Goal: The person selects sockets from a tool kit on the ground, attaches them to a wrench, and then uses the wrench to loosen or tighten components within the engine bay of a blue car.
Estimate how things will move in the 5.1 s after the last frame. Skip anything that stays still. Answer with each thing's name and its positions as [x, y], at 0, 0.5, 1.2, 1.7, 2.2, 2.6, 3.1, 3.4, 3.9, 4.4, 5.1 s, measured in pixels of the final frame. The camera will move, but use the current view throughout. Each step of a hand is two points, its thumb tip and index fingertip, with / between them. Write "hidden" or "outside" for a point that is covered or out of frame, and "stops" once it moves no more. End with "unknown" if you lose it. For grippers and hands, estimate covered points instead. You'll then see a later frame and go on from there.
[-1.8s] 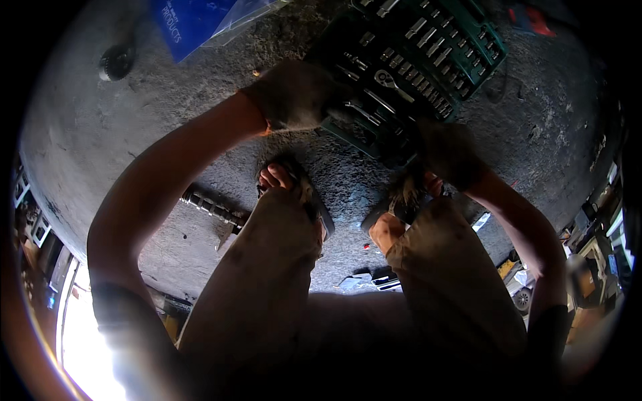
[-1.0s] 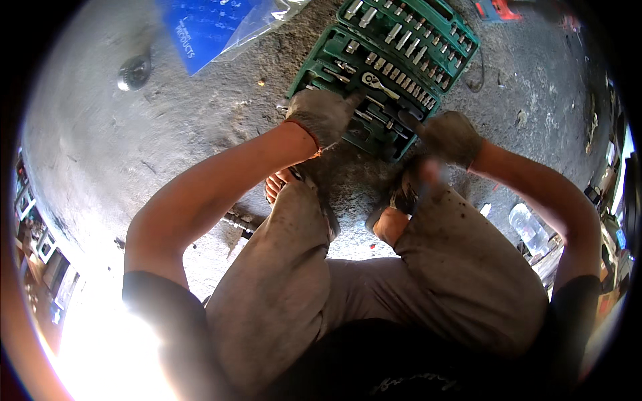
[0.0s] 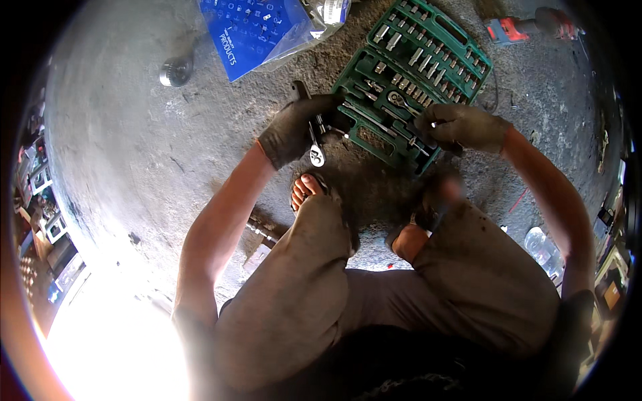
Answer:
chrome ratchet wrench with dark handle: [310, 125] [380, 132] [364, 115] [369, 120] [366, 127] [369, 134] [358, 147] [361, 147] [363, 146] [368, 145] [367, 140]
thin chrome extension bar: [316, 112] [394, 108] [380, 89] [377, 96] [371, 106] [375, 111] [369, 126] [372, 123] [377, 124] [378, 114] [373, 111]
short chrome socket: [433, 124] [451, 115] [407, 108] [408, 103] [399, 113] [396, 126] hidden hidden hidden hidden hidden
small metal bolt: [339, 132] hidden hidden hidden hidden hidden hidden hidden hidden hidden [392, 134]
left hand: [330, 103]/[343, 106] [410, 121]/[420, 120] [392, 100]/[397, 95] [393, 96]/[403, 98] [394, 107]/[405, 107] [395, 118]/[404, 116] [388, 125]/[393, 128] [389, 121]/[393, 126] [389, 134]/[398, 130] [396, 123]/[405, 124] [392, 115]/[401, 118]
right hand: [431, 134]/[424, 135] [459, 100]/[435, 108] [412, 109]/[410, 101] [414, 99]/[399, 86] [409, 106]/[403, 99] [406, 114]/[401, 108] [442, 123]/[428, 118] [429, 127]/[420, 127] [426, 107]/[419, 106] [411, 113]/[405, 109] [412, 123]/[401, 109]

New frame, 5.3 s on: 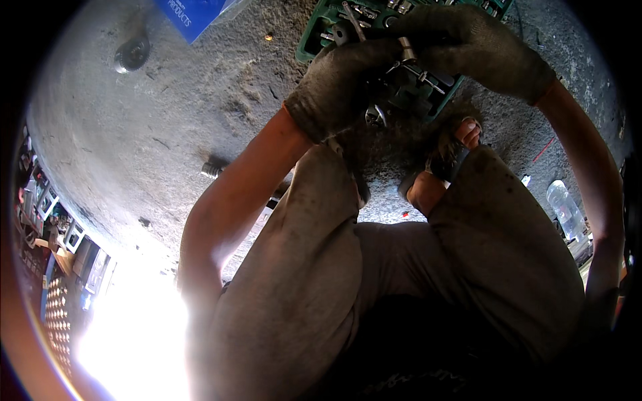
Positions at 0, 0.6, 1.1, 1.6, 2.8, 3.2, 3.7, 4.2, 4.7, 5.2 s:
chrome ratchet wrench with dark handle: [360, 78] [365, 76] [352, 73] [349, 72] [346, 77] [348, 72] [345, 76] [341, 73] [339, 67] [345, 62]
thin chrome extension bar: [362, 38] [375, 37] [364, 35] [351, 35] [344, 38] [340, 37] [340, 41] [335, 33] [330, 24] [336, 16]
short chrome socket: [406, 50] [410, 53] [400, 56] [386, 49] [380, 56] [381, 44] [370, 46] [360, 48] [350, 51] [358, 46]
deep chrome socket: hidden hidden hidden hidden [462, 17] [425, 28] hidden hidden hidden hidden
small metal bolt: [393, 68] hidden hidden hidden hidden hidden hidden hidden [364, 48] [384, 47]
left hand: [390, 46]/[403, 49] [401, 51]/[408, 52] [383, 55]/[396, 50] [375, 43]/[391, 39] [374, 46]/[385, 43] [370, 38]/[384, 35] [375, 51]/[386, 48] [367, 42]/[379, 38] [355, 30]/[375, 29] [351, 17]/[381, 13]
right hand: [421, 62]/[397, 37] [414, 63]/[416, 48] [421, 44]/[410, 44] [437, 56]/[407, 44] [444, 1]/outside [394, 46]/[385, 28] [408, 10]/[408, 10] outside outside [403, 25]/[394, 6]

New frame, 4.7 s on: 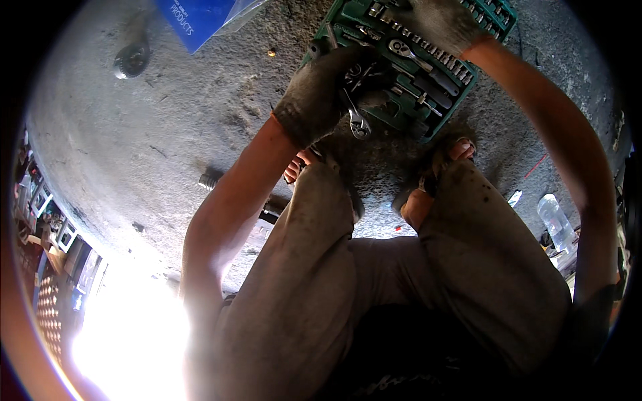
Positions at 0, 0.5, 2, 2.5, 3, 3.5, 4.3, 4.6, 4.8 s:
chrome ratchet wrench with dark handle: [342, 90] [349, 89] [367, 104] [364, 103] [365, 101] [355, 90] [338, 71] stops
thin chrome extension bar: [335, 46] [343, 41] [371, 65] [365, 63] [363, 61] hidden hidden hidden hidden
small metal bolt: [367, 72] [389, 76] hidden hidden hidden hidden hidden hidden hidden
left hand: [360, 54]/[379, 52] [359, 45]/[388, 39] [381, 85]/[396, 82] [374, 78]/[393, 78] [379, 97]/[391, 82] outside/[372, 21] [369, 45]/[383, 38] [361, 56]/[375, 29] [366, 58]/[379, 36]
right hand: [388, 12]/outside [410, 59]/[403, 36] [387, 101]/[390, 78] [389, 96]/[382, 67] [394, 112]/[386, 88] [436, 57]/[429, 48] [400, 5]/outside [398, 20]/[397, 3] [402, 30]/[404, 9]

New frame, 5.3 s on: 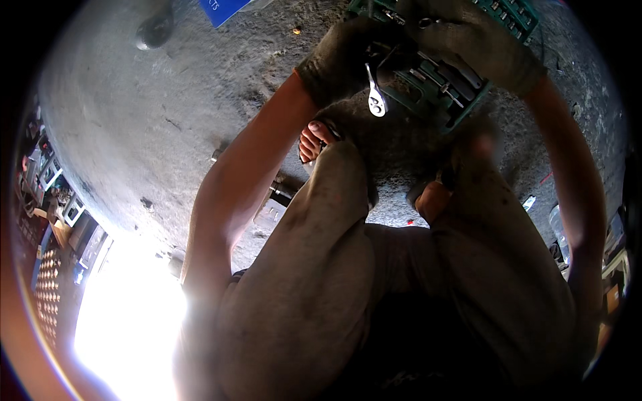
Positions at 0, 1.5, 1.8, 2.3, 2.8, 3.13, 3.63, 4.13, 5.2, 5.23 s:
chrome ratchet wrench with dark handle: [367, 66] [366, 65] [367, 74] [357, 86] [365, 80] [366, 74] [378, 79] [372, 73] stops
thin chrome extension bar: hidden hidden [372, 35] [365, 53] [372, 47] [364, 27] [381, 32] [373, 28] stops
short chrome socket: hidden hidden hidden hidden hidden [388, 52] [402, 73] [400, 67] [406, 57] [405, 55]
small metal bolt: hidden hidden hidden hidden hidden [403, 63] [423, 85] [420, 72] stops
left hand: [397, 49]/[411, 42] [392, 35]/[409, 37] [396, 54]/[408, 53] [390, 61]/[403, 60] [397, 57]/[408, 58] [366, 39]/[386, 34] [377, 39]/[416, 34] [367, 37]/[383, 28] [363, 29]/[425, 35] [362, 24]/[424, 31]
right hand: [419, 37]/[406, 24] [423, 30]/[430, 44] [429, 31]/[437, 39] outside/[419, 2] outside [441, 34]/[431, 21] [422, 64]/[401, 32] [437, 54]/[425, 27] [451, 49]/[428, 30] [450, 53]/[430, 35]

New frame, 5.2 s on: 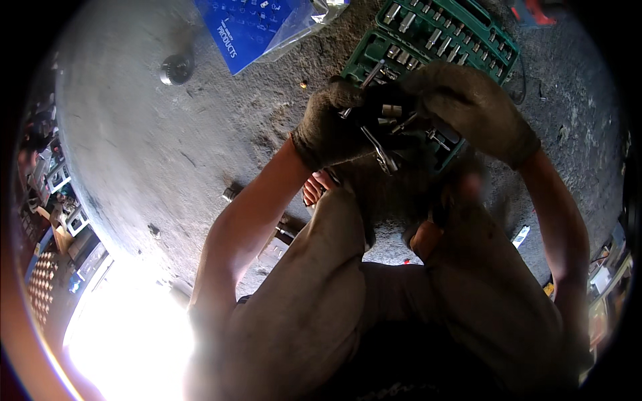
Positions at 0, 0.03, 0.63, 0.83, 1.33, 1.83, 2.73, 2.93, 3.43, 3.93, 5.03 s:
chrome ratchet wrench with dark handle: [362, 127] [361, 125] [377, 121] [384, 129] [423, 184] [411, 178] [413, 178] [415, 177] [401, 134] [381, 129] [394, 113]
thin chrome extension bar: [363, 87] [361, 86] [349, 82] [357, 88] [356, 86] [356, 84] hidden hidden hidden hidden hidden
short chrome socket: [391, 111] [391, 109] hidden hidden hidden hidden hidden hidden hidden hidden [326, 69]
small metal bolt: [404, 123] [404, 121] hidden hidden hidden hidden hidden hidden hidden hidden [341, 75]
left hand: [355, 90]/[409, 88] [354, 86]/[409, 85] [364, 88]/[388, 81] [382, 103]/[393, 101] [345, 100]/[350, 94] [366, 96]/[359, 100] [380, 88]/[348, 77] [374, 80]/[345, 62] [376, 81]/[354, 61] [379, 84]/[363, 65] [291, 41]/[349, 48]
right hand: [426, 101]/[408, 86] [426, 105]/[411, 90] [410, 153]/[407, 128] [419, 161]/[416, 142] [445, 200]/[436, 182] [436, 189]/[432, 170] [443, 183]/[432, 166] [443, 183]/[431, 165] [432, 144]/[412, 115] [410, 139]/[386, 100] [423, 135]/[418, 115]

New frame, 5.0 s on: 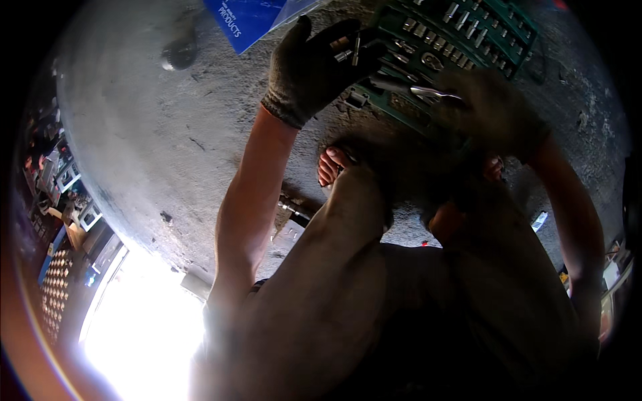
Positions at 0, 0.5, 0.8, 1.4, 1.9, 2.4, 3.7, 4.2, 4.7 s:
chrome ratchet wrench with dark handle: [414, 90] [393, 98] [380, 86] [384, 91] [383, 103] [392, 101] [328, 95] [352, 121] [367, 101]
short chrome socket: [340, 44] [409, 90] [406, 87] [408, 91] [406, 101] [414, 115] hidden hidden hidden
deep chrome socket: hidden hidden [459, 80] [444, 86] hidden hidden hidden hidden hidden
small metal bolt: [356, 50] [421, 99] [422, 103] [423, 110] [423, 120] [434, 125] hidden hidden hidden
left hand: [301, 16]/[363, 23] [385, 56]/[423, 71] [400, 81]/[423, 76] [402, 98]/[421, 89] [405, 112]/[423, 94] [406, 117]/[430, 95] [356, 84]/[365, 91] [375, 106]/[397, 103] [372, 103]/[383, 102]
right hand: [446, 115]/[440, 93] [448, 69]/[431, 44] [450, 91]/[435, 68] [453, 84]/[436, 65] [446, 105]/[431, 80] [435, 105]/[421, 80] [464, 119]/[461, 121] [405, 117]/[398, 94] [416, 123]/[403, 92]

